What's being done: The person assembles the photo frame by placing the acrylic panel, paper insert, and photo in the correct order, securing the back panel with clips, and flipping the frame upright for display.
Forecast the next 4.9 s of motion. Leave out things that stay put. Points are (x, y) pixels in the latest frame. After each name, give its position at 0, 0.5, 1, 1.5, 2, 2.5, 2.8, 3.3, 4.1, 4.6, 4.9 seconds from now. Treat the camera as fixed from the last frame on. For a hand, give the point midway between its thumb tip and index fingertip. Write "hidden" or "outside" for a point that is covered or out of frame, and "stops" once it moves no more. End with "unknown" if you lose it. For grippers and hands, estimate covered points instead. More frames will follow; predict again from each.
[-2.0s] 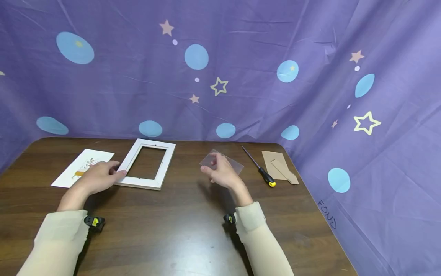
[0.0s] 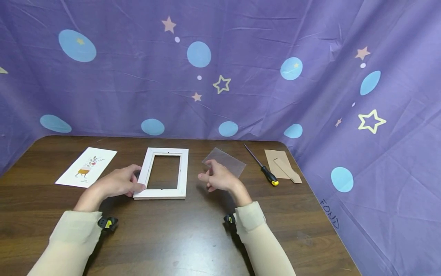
white photo frame: (163, 172) (170, 175) (177, 177) (180, 180) stops
left hand: (137, 179) (146, 183) (152, 184) (155, 184) stops
right hand: (197, 169) (195, 172) (194, 175) (194, 177) (196, 179) (196, 180) (197, 180) (197, 180) (200, 176) (221, 160) (224, 161)

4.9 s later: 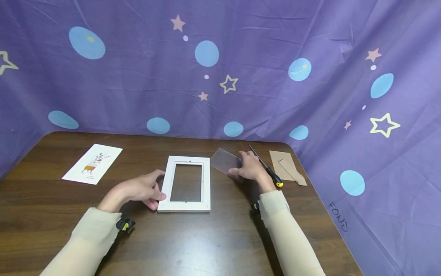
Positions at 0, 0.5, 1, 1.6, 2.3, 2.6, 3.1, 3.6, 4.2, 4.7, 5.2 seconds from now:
clear acrylic panel: (228, 163) (228, 163) (229, 164) (233, 165) (236, 166) (238, 166) (237, 165) (225, 158) (197, 161) (189, 170) (188, 175)
right hand: (229, 161) (228, 164) (231, 165) (234, 164) (235, 165) (238, 165) (240, 162) (230, 155) (204, 161) (196, 168) (195, 172)

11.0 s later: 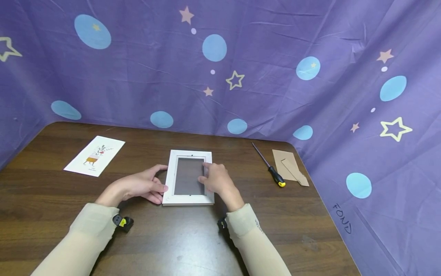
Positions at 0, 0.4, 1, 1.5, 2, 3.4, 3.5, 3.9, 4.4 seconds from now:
paper print with deer illustration: (95, 156) (95, 156) (95, 156) (95, 156) (95, 156) (98, 154) (100, 155) (106, 155) (109, 156)
right hand: (196, 170) (195, 170) (195, 170) (203, 167) (206, 172) (205, 177) stops

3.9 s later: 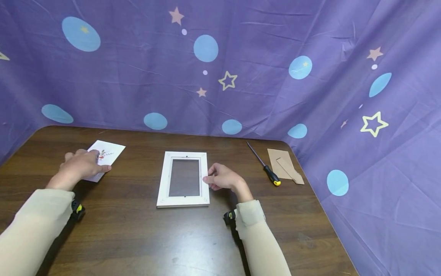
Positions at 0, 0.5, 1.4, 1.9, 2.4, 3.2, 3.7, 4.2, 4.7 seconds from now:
paper print with deer illustration: (99, 159) (102, 160) (108, 155) hidden hidden (123, 157) (142, 154) (167, 164) (177, 171)
left hand: (98, 161) (100, 160) (104, 152) unknown

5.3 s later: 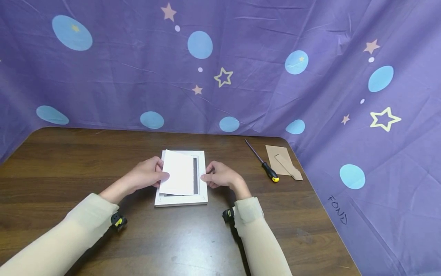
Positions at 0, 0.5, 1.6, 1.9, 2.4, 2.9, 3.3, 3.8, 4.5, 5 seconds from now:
left hand: (161, 173) (162, 169) (165, 168) (167, 170) (167, 171) (166, 171) (167, 171) (166, 171) (158, 162) (151, 169)

